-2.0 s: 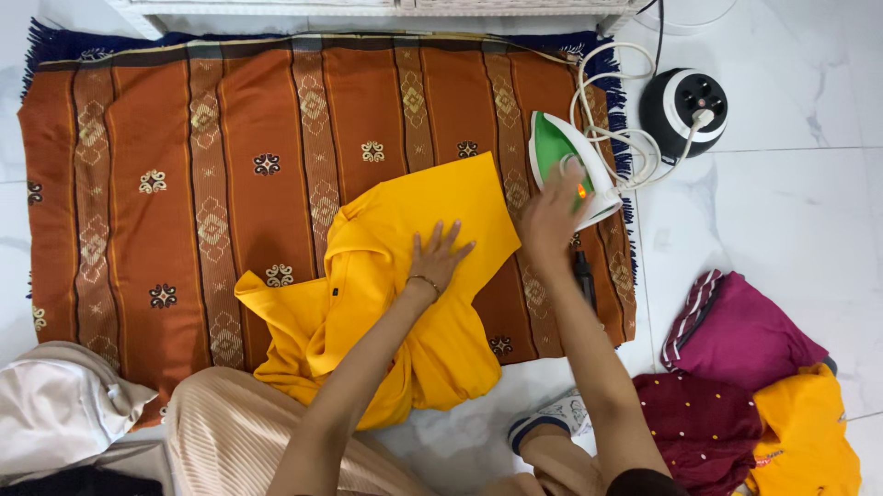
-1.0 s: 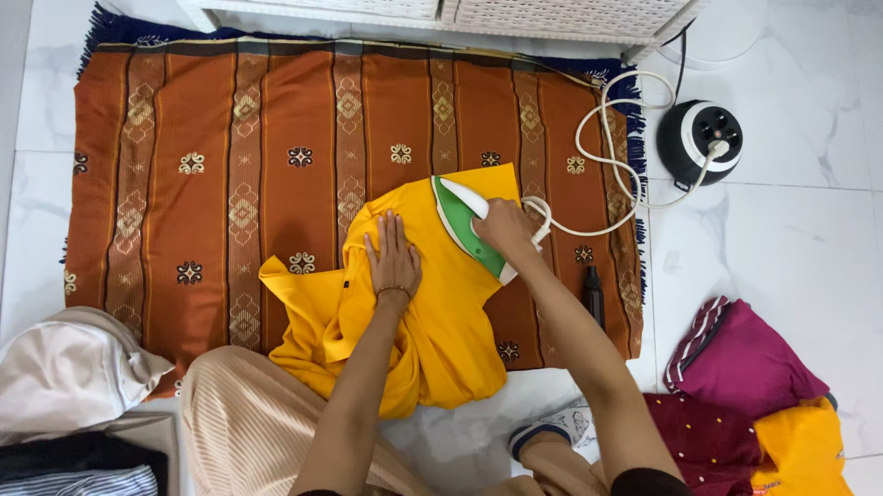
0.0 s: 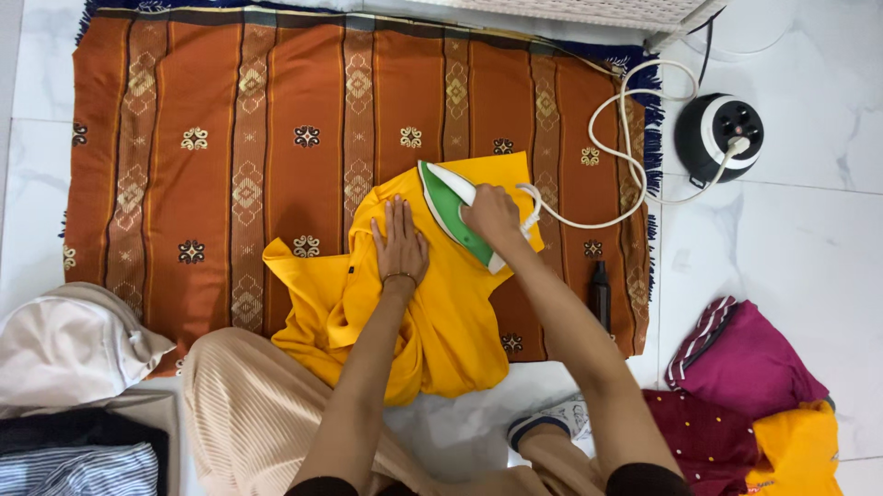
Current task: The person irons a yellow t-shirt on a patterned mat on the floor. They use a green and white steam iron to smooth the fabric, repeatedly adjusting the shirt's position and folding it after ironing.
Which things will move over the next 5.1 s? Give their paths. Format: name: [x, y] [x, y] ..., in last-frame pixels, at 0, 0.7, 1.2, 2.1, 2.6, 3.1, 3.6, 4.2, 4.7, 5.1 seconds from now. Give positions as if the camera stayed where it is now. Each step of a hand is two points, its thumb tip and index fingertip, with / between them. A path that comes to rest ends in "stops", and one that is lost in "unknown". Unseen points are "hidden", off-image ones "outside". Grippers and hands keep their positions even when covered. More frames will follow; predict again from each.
yellow polo t-shirt: [417, 278] [417, 278] [417, 278] [417, 278] [417, 278] [417, 278] [419, 286] [392, 284] [416, 55] [400, 77]
green and white steam iron: [464, 215] [471, 227] [525, 201] [542, 203] [613, 188] stops
left hand: [419, 236]/[403, 203] [418, 235]/[404, 203] [418, 234]/[404, 202] [420, 236]/[405, 203] [420, 238]/[405, 205] [416, 230]/[400, 195] [385, 221]/[380, 208] [287, 185]/[300, 188] outside [125, 89]/[132, 67]
right hand: [467, 207]/[479, 199] [479, 223]/[489, 215] [536, 193]/[545, 191] [553, 195]/[569, 178] [626, 177]/[643, 173] [489, 283]/[497, 289] [510, 313]/[498, 296] [558, 294]/[556, 296] [737, 4]/outside [661, 159]/[650, 138]

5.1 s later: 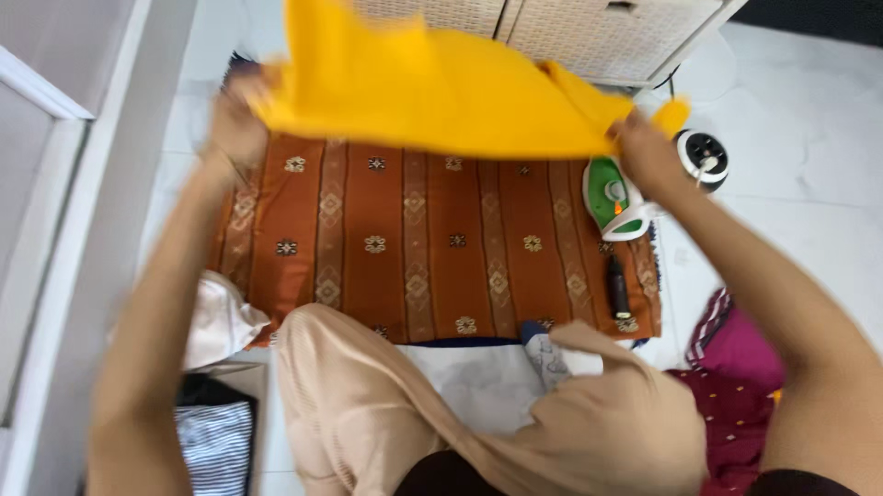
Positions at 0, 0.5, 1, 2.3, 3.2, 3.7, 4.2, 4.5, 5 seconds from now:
yellow polo t-shirt: [441, 94] [438, 180] [443, 141] [447, 203] [453, 165] [456, 135] [460, 95] [448, 169] [442, 200]
left hand: [273, 113]/[281, 98] [321, 262]/[333, 259] [285, 138]/[300, 140] [304, 299]/[291, 286] [275, 204]/[281, 206] unknown
right hand: [625, 151]/[615, 139] [556, 254]/[562, 248] [619, 131]/[596, 139] [598, 291]/[613, 293] [674, 212]/[673, 213] unknown

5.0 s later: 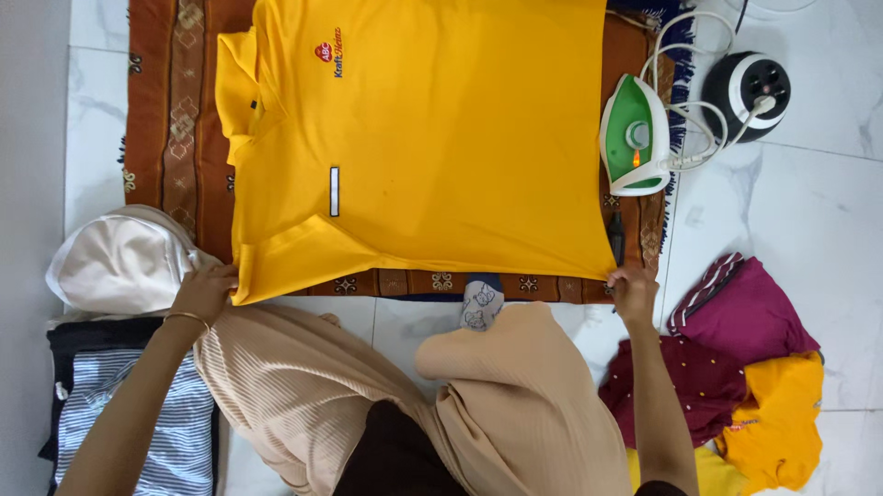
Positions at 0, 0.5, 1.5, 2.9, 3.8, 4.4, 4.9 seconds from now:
yellow polo t-shirt: [421, 138] [415, 137] [407, 114] [398, 140] [383, 139] stops
green and white steam iron: [635, 136] [635, 136] [653, 101] [653, 114] stops
left hand: [229, 290]/[241, 285] [223, 205]/[228, 203] [465, 129]/[478, 116] outside [463, 99]/[456, 62] [507, 146]/[508, 111] [512, 251]/[533, 226]
right hand: [617, 272]/[608, 273] [575, 236]/[573, 231] [672, 88]/[678, 97] [603, 4]/[610, 21] [512, 111]/[529, 90] [521, 115]/[537, 88] [561, 195]/[584, 176]

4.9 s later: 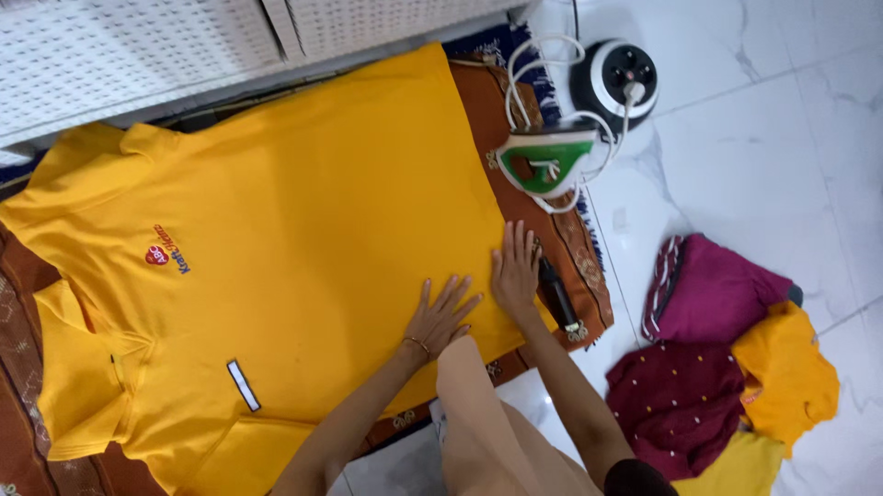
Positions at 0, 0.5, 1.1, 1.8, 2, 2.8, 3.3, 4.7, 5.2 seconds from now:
yellow polo t-shirt: [276, 269] [276, 269] [305, 283] [297, 301] [293, 302] [291, 289] [296, 296] [289, 277] [289, 277]
left hand: [469, 330]/[477, 297] [404, 375]/[406, 356] [341, 456]/[350, 431] [365, 454]/[369, 428] [325, 444]/[313, 418] [187, 455]/[163, 482] [354, 454]/[341, 422] [446, 385]/[463, 359] [314, 348]/[316, 327]
right hand: [490, 256]/[504, 228] [503, 285]/[525, 263] [514, 285]/[539, 272] [508, 296]/[530, 278] [422, 332]/[411, 308] [512, 299]/[505, 284] [525, 310]/[541, 301] [445, 264]/[448, 228] [515, 204]/[535, 192]

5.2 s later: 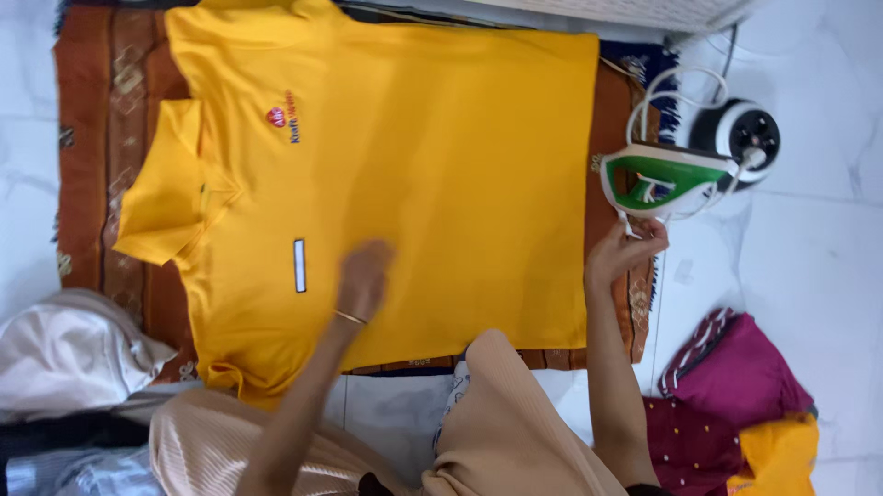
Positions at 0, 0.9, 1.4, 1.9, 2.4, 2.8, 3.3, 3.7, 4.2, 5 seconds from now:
yellow polo t-shirt: [375, 196] [390, 184] [395, 182] [393, 181] [385, 192] [385, 192] [385, 192] [385, 192] [411, 173] [404, 155]
green and white steam iron: [662, 180] [662, 180] [662, 180] [662, 180] [662, 180] [662, 180] [662, 180] [628, 170] [321, 255] [268, 239]
left hand: [378, 264]/[390, 246] [185, 108]/[178, 100] [192, 75]/[190, 78] [213, 57]/[196, 43] [228, 68]/[194, 37] [255, 137]/[237, 96] [470, 270]/[486, 243] [385, 270]/[394, 246] [238, 299]/[227, 307] [240, 306]/[235, 312]
right hand: [620, 217]/[644, 214] [327, 198]/[313, 168] [323, 197]/[308, 166] [321, 196]/[307, 164] [319, 200]/[306, 167] [341, 205]/[334, 174] [640, 200]/[672, 202] [620, 159]/[627, 161] [303, 274]/[322, 249] [242, 250]/[272, 220]

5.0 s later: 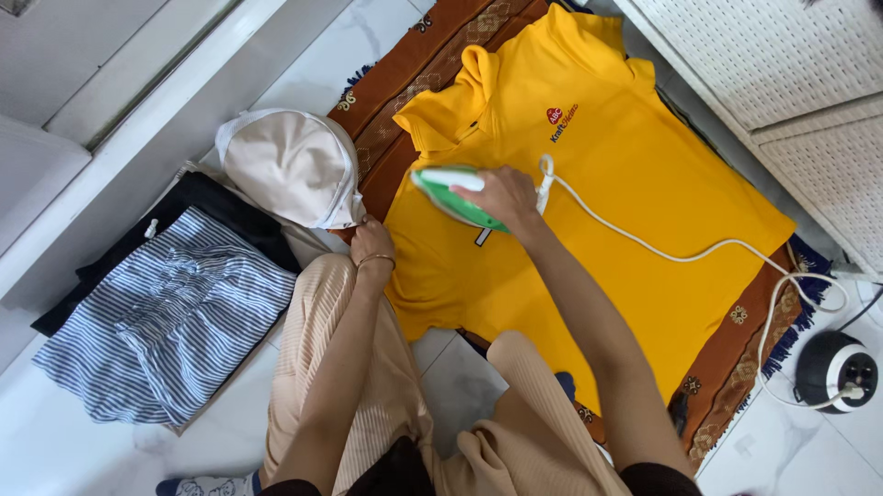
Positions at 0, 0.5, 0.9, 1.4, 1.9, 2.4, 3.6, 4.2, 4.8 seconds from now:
yellow polo t-shirt: [579, 214] [579, 213] [577, 214] [575, 214] [565, 211] [563, 210] [552, 230] stops
green and white steam iron: [472, 197] [467, 199] [448, 213] [539, 248] [522, 243] [538, 255] [542, 313] [587, 362] [636, 411]
left hand: [377, 224]/[367, 225] [375, 223]/[369, 225] [379, 228]/[371, 226] [386, 220]/[373, 215] [404, 156]/[394, 158] [414, 157]/[401, 155] [407, 152]/[395, 150] [527, 290]/[540, 259] [535, 294]/[546, 264]
right hand: [454, 190]/[482, 186] [445, 184]/[473, 186] [427, 212]/[452, 207] [523, 234]/[545, 242] [513, 230]/[533, 241] [529, 247]/[551, 251] [522, 317]/[543, 315] [569, 369]/[586, 364] [635, 395]/[643, 414]

